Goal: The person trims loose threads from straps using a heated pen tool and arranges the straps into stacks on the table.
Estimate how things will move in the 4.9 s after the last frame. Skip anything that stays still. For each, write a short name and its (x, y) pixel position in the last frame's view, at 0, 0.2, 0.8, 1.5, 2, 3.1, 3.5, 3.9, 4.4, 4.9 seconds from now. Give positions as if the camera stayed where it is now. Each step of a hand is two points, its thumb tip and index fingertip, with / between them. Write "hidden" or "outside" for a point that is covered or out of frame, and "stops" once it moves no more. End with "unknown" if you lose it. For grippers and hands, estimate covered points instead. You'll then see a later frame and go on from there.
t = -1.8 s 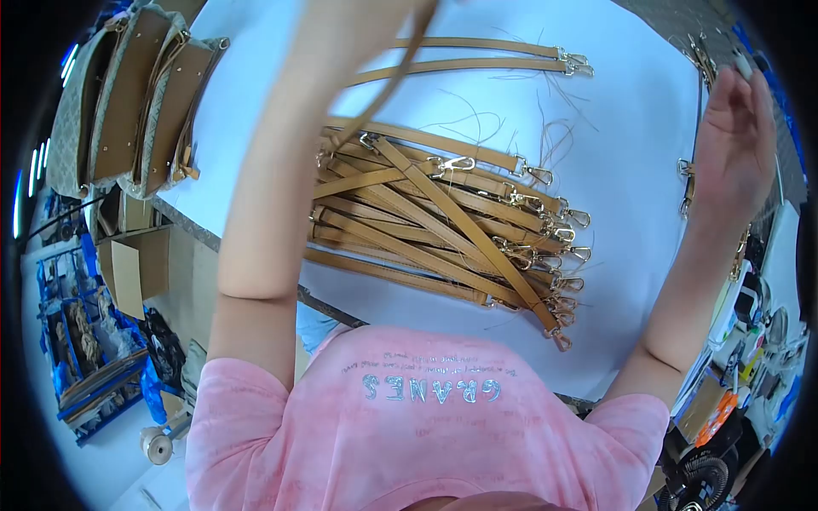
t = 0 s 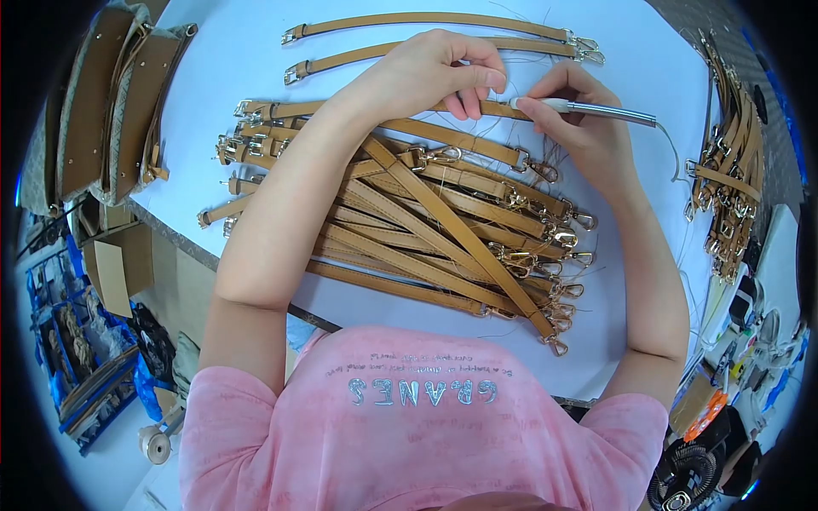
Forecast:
white and silver heated pen: (583, 109) (594, 103) (612, 101) (595, 109) (594, 109) (671, 98) (663, 97) (603, 112) (574, 121) (570, 122)
tan leather strap with clasp: (403, 105) (407, 106) (417, 105) (417, 103) (417, 103) (426, 62) stops
tan leather strap with clasp: (399, 125) (399, 125) (399, 125) (399, 125) (399, 125) (421, 116) (423, 117) (417, 101) (403, 97) (403, 97)
left hand: (501, 82)/(498, 91) (503, 83)/(498, 90) (513, 103)/(499, 99) (514, 101)/(497, 101) (513, 99)/(497, 100) (480, 133)/(481, 118) (479, 133)/(484, 116) (485, 121)/(488, 108) (477, 116)/(471, 108) (478, 110)/(471, 104)
right hand: (522, 107)/(537, 107) (534, 100)/(548, 100) (555, 95)/(569, 103) (535, 107)/(552, 111) (537, 106)/(551, 110) (646, 76)/(633, 54) (640, 77)/(628, 56) (558, 98)/(559, 100) (515, 117)/(530, 118) (511, 119)/(529, 122)

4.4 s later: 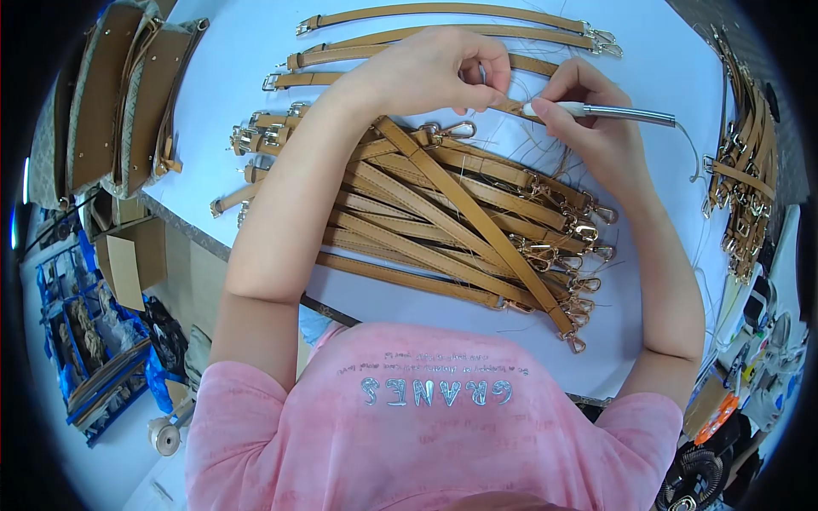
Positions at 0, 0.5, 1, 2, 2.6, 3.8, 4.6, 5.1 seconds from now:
white and silver heated pen: (596, 111) (591, 113) (652, 84) (607, 108) (616, 100) (683, 97) (601, 110) (598, 111)
tan leather strap with clasp: (422, 87) (422, 87) (439, 84) (434, 83) (432, 80) (447, 96) (425, 91) (427, 90)
left hand: (498, 106)/(492, 98) (498, 99)/(491, 93) (533, 115)/(531, 106) (529, 87)/(520, 87) (527, 109)/(527, 88) (516, 113)/(512, 98) (517, 84)/(503, 93) (518, 84)/(506, 94)
right hand: (536, 107)/(551, 108) (532, 109)/(550, 112) (622, 66)/(625, 76) (550, 104)/(564, 104) (562, 96)/(575, 98) (655, 73)/(654, 86) (540, 105)/(555, 105) (538, 107)/(553, 107)

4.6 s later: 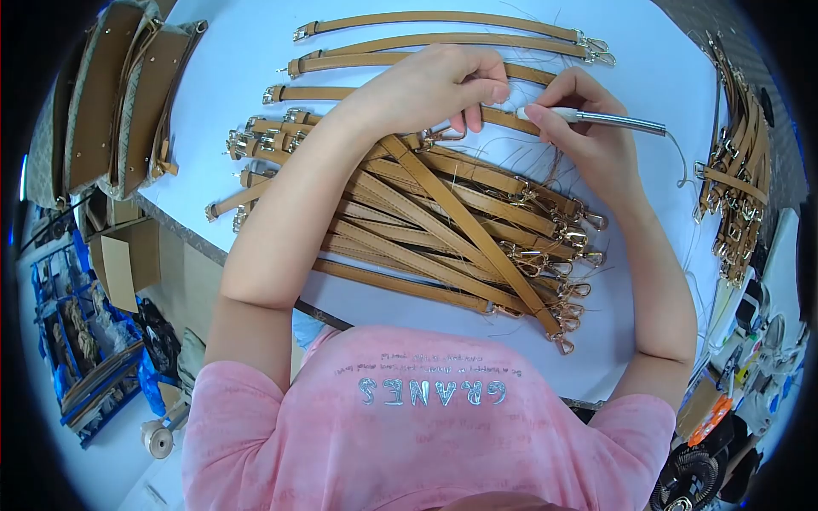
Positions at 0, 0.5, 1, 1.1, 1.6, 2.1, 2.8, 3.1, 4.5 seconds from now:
white and silver heated pen: (588, 118) (586, 118) (587, 118) (586, 119) (611, 115) (597, 118) (622, 102) hidden (656, 178)
tan leather strap with clasp: (415, 100) (417, 99) (419, 100) (420, 100) (422, 101) (420, 102) (436, 86) stops
tan leather strap with clasp: (432, 185) (432, 185) (432, 185) (432, 185) (432, 185) (432, 185) (432, 185) (459, 210) (466, 127)
left hand: (506, 92)/(493, 101) (507, 93)/(496, 102) (505, 85)/(495, 97) (506, 86)/(495, 99) (517, 111)/(501, 110) (514, 113)/(502, 111) (521, 83)/(511, 83) (532, 304)/(545, 287) (541, 163)/(541, 140)
right hand: (528, 113)/(543, 113) (526, 115)/(541, 115) (529, 114)/(543, 115) (527, 114)/(541, 115) (558, 103)/(570, 110) (539, 113)/(555, 117) (572, 84)/(579, 92) (627, 56)/(632, 67) (618, 154)/(618, 166)

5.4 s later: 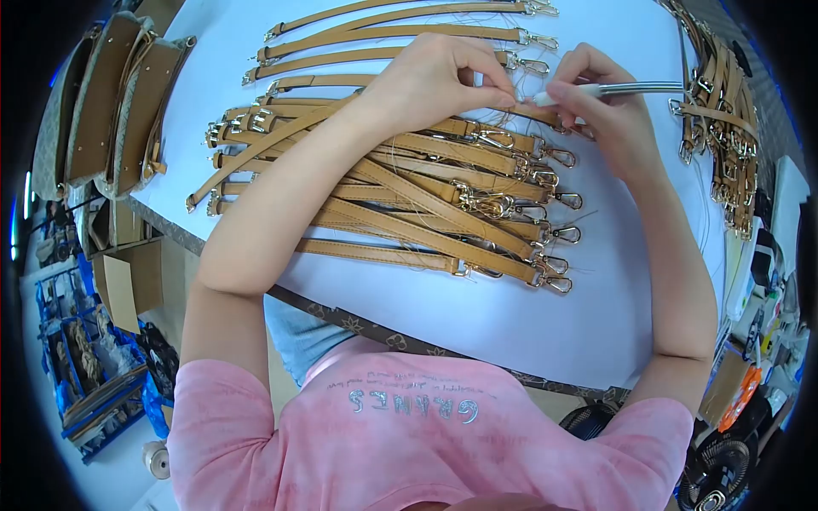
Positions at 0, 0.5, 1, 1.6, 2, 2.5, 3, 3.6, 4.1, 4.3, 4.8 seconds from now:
white and silver heated pen: (603, 89) (600, 99) (599, 100) (589, 99) (590, 99) (598, 95) (663, 76) (608, 81) (586, 89) (586, 90) (606, 76)
left hand: (508, 107)/(506, 96) (506, 98)/(506, 92) (508, 94)/(505, 92) (502, 80)/(504, 83) (502, 80)/(504, 84) (498, 82)/(498, 71) (484, 89)/(486, 64) (507, 89)/(489, 85) (502, 74)/(489, 80) (505, 74)/(490, 79) (505, 89)/(493, 84)
right hand: (550, 88)/(562, 93) (540, 100)/(555, 104) (539, 102)/(557, 106) (530, 105)/(542, 105) (529, 105)/(541, 103) (542, 99)/(551, 98) (629, 50)/(613, 34) (557, 69)/(559, 80) (528, 85)/(540, 89) (527, 86)/(541, 90) (564, 63)/(572, 76)

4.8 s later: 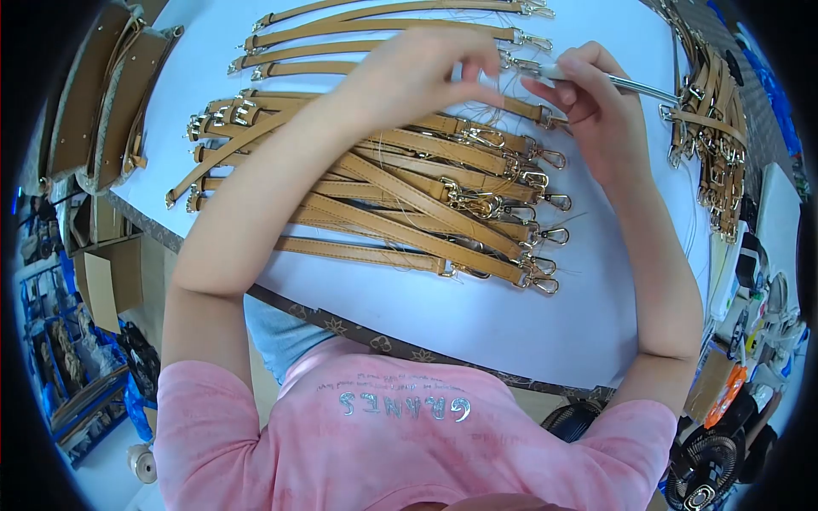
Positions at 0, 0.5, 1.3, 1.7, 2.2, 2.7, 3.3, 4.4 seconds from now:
white and silver heated pen: (603, 79) (593, 95) (587, 98) (584, 100) (612, 86) (624, 87) (591, 91) hidden
tan leather strap with clasp: (415, 77) (416, 85) (416, 86) (417, 85) (426, 51) stops
tan leather strap with clasp: (294, 114) (294, 114) (294, 114) (294, 114) (294, 114) (295, 95) (401, 98) (394, 97)
left hand: (498, 87)/(485, 82) (496, 96)/(488, 93) (495, 97)/(489, 90) (497, 95)/(490, 89) outside (300, 110)/(298, 97) (469, 101)/(468, 86) (468, 99)/(453, 88)
right hand: (561, 64)/(568, 78) (537, 85)/(544, 92) unknown

